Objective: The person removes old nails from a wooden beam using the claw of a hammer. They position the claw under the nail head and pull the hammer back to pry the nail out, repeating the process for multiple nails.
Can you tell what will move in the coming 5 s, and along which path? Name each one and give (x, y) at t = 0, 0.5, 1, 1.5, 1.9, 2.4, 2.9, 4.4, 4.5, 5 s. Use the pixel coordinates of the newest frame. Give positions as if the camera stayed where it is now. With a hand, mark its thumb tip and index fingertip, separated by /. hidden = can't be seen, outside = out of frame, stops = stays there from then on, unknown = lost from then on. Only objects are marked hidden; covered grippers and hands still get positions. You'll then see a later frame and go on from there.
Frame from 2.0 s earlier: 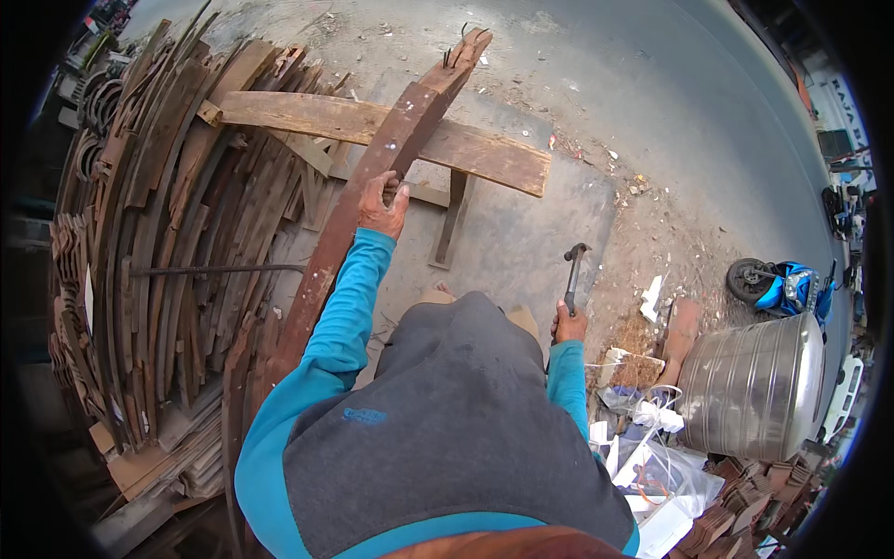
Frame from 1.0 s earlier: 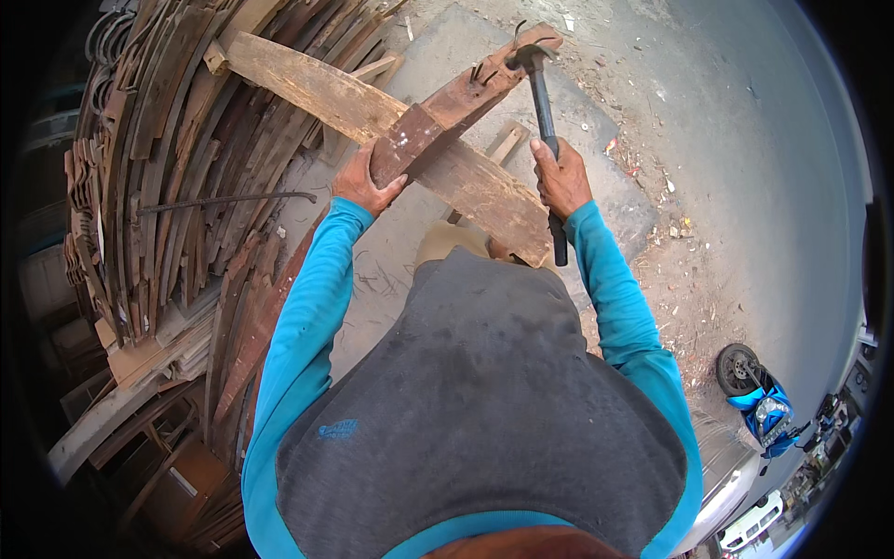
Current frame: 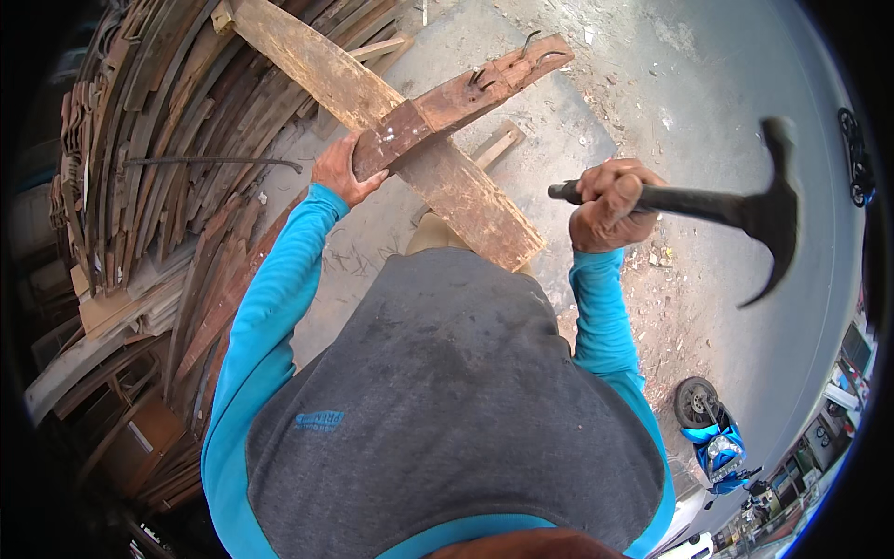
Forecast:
black-handled claw hammer: (691, 204) (775, 231) (773, 125) (574, 123) (639, 131) (844, 264) (751, 124) (528, 160) (543, 143) (529, 150)
right hand: (633, 182)/(621, 171) (753, 214)/(735, 166) (756, 135)/(711, 105) (563, 146)/(562, 169) (586, 150)/(586, 153) (859, 322)/(834, 204) (731, 132)/(688, 102) (519, 182)/(526, 195) (531, 163)/(534, 182) (523, 167)/(530, 184)

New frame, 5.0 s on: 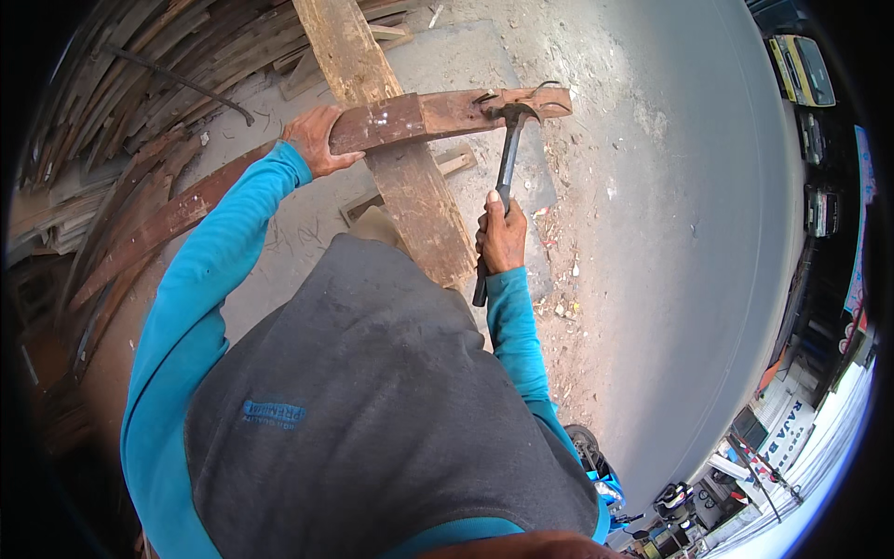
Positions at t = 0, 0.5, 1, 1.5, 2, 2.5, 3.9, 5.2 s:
black-handled claw hammer: (504, 182) (647, 110) (613, 72) (552, 47) (542, 45) (530, 33) (527, 195) (579, 202)
left hand: (353, 144)/(343, 100) (353, 155)/(343, 109) (352, 157)/(342, 112) (352, 162)/(337, 116) (361, 166)/(348, 122) (359, 163)/(348, 119) (359, 150)/(342, 109) (354, 152)/(339, 108)
right hand: (495, 195)/(493, 212) (729, 85)/(703, 96) (687, 42)/(665, 56) (589, 1)/(572, 21) (547, 2)/(541, 17) outside/(504, 3) (515, 190)/(508, 194) (527, 201)/(534, 203)

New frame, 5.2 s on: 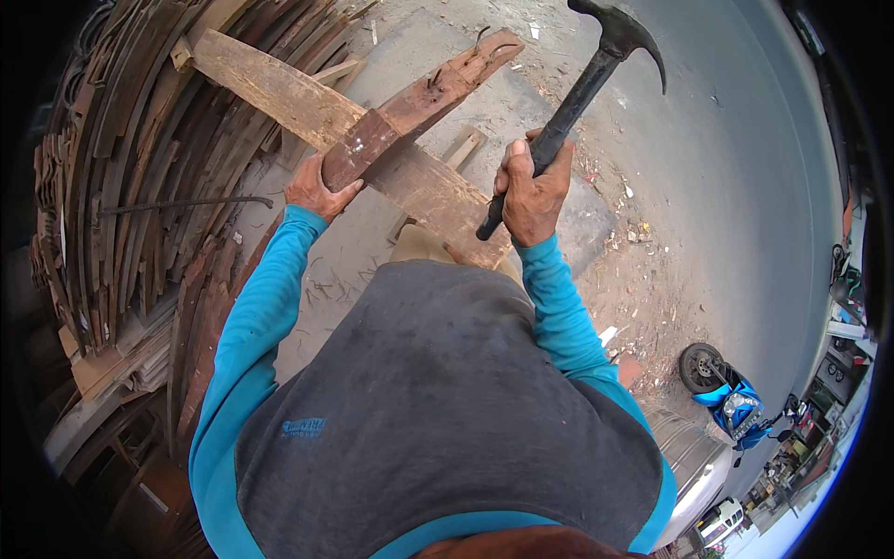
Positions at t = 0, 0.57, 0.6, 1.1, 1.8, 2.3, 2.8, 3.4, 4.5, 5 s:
black-handled claw hammer: (564, 119) (717, 140) (685, 134) (763, 127) (684, 111) (758, 97) (532, 148) (565, 228) (621, 173) (599, 152)
long reddish-brown wooden beam with nails: (341, 164) (343, 166) (342, 168) (343, 168) (341, 170) (343, 169) (352, 158) (348, 145) (327, 163) (333, 164)
left hand: (356, 183)/(324, 154) (360, 186)/(327, 159) (359, 185)/(327, 159) (358, 186)/(326, 158) (362, 185)/(329, 158) (361, 184)/(328, 156) (369, 177)/(334, 149) (364, 157)/(321, 133) (283, 156)/(277, 167) (298, 157)/(294, 168)
right hand: (514, 145)/(524, 143) (592, 89)/(604, 94) (576, 99)/(584, 108) (668, 63)/(670, 67) (593, 81)/(597, 91) (701, 46)/(683, 79) (520, 169)/(531, 176) (553, 240)/(559, 252) (624, 194)/(624, 194) (605, 175)/(611, 169)

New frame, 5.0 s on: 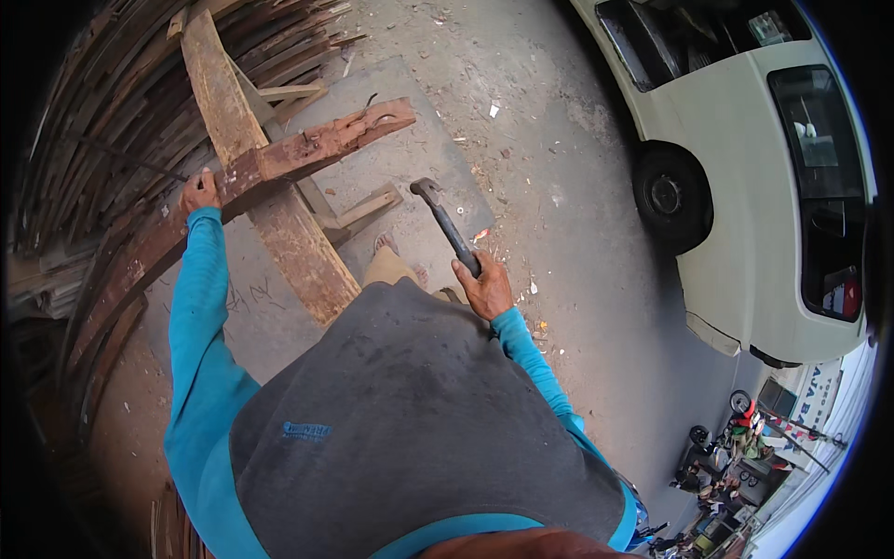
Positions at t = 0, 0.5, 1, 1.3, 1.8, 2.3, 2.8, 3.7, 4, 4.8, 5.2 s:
black-handled claw hammer: (457, 242) (432, 187) (439, 172) (420, 153) (497, 74) (479, 90) (478, 81) (453, 44) (432, 66) (458, 25) (451, 37)
long reddish-brown wooden beam with nails: (230, 186) (223, 198) (224, 200) (224, 201) (223, 200) (222, 207) (228, 202) (231, 214) stops
left hand: (204, 170)/(201, 179) (202, 176)/(196, 185) (200, 182)/(194, 189) (200, 177)/(198, 187) (202, 181)/(196, 188) (199, 187)/(190, 194) (205, 185)/(199, 192) (206, 196)/(201, 202) stops
right hand: (453, 267)/(468, 262) (444, 194)/(457, 183) (448, 176)/(461, 173) (419, 163)/(434, 162) (565, 21)/(542, 53) (555, 53)/(528, 69) (549, 36)/(526, 55) outside (421, 14)/(422, 21) outside outside

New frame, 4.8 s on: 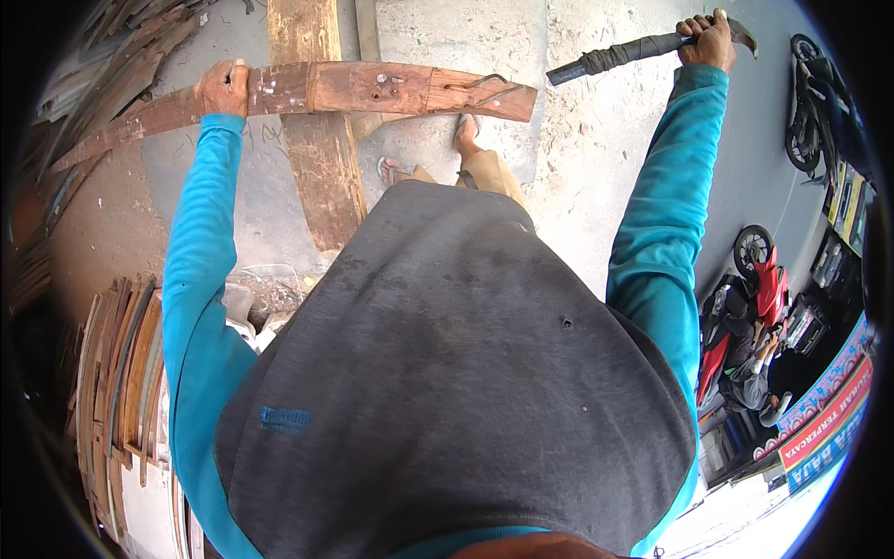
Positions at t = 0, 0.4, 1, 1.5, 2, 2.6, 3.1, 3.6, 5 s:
black-handled claw hammer: (652, 46) (638, 58) (604, 60) (597, 74) (578, 76) (674, 130) (664, 66) (603, 53) (602, 102)
long reddish-brown wooden beam with nails: (265, 89) (269, 89) (270, 96) (268, 116) (259, 122) (257, 92) (263, 84) (252, 107) (236, 97)
left hand: (244, 64)/(240, 69) (243, 64)/(237, 66) (232, 72)/(184, 114) (232, 83)/(188, 140) (221, 88)/(183, 139) (214, 71)/(202, 108) (221, 66)/(219, 86) (216, 82)/(188, 131) (326, 101)/(317, 34)
right hand: (715, 14)/(706, 20) (710, 24)/(697, 30) (648, 15)/(641, 22) (632, 27)/(631, 34) (607, 28)/(602, 33) (698, 98)/(686, 110) (739, 62)/(717, 56) (663, 23)/(644, 29) (673, 99)/(658, 106)

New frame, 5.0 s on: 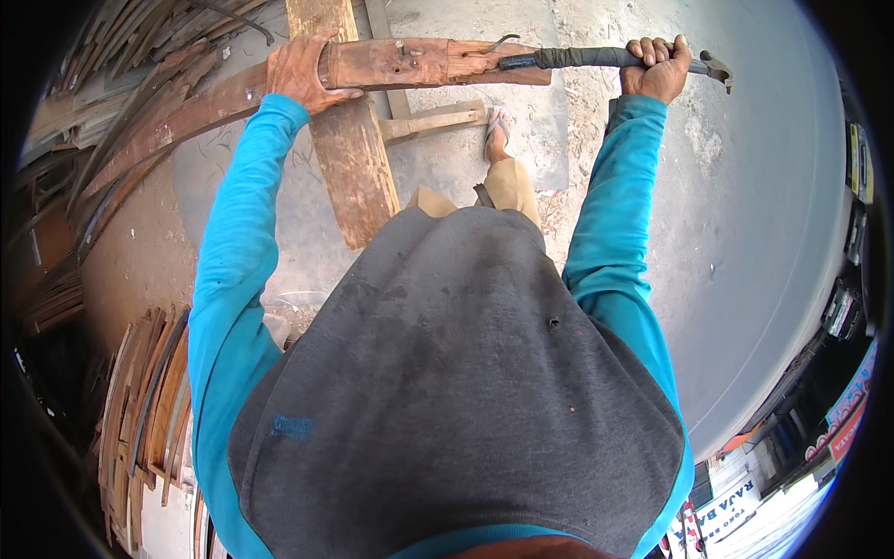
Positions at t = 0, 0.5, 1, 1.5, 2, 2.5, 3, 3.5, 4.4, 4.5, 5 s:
black-handled claw hammer: (617, 57) (633, 95) (625, 78) (581, 142) (499, 194) (497, 230) (523, 182) (541, 185) (598, 300) (519, 173) (516, 172)
long reddish-brown wooden beam with nails: (263, 87) (269, 77) (258, 84) (269, 77) (269, 73) (271, 70) (259, 77) (257, 76) (256, 80) (260, 72) (263, 72)
left hand: (351, 91)/(337, 26) (362, 76)/(344, 16) (358, 88)/(339, 28) (370, 81)/(351, 21) (371, 79)/(352, 18) (376, 75)/(350, 18) (361, 76)/(335, 22) stops
right hand: (680, 40)/(669, 50) (707, 91)/(685, 102) (703, 67)/(682, 79) (653, 153)/(626, 154) (527, 165)/(526, 163) (484, 208)/(478, 215) (498, 192)/(494, 192) (504, 193)/(507, 192) (560, 259)/(549, 225) (514, 183)/(510, 188) (517, 185)/(510, 190)

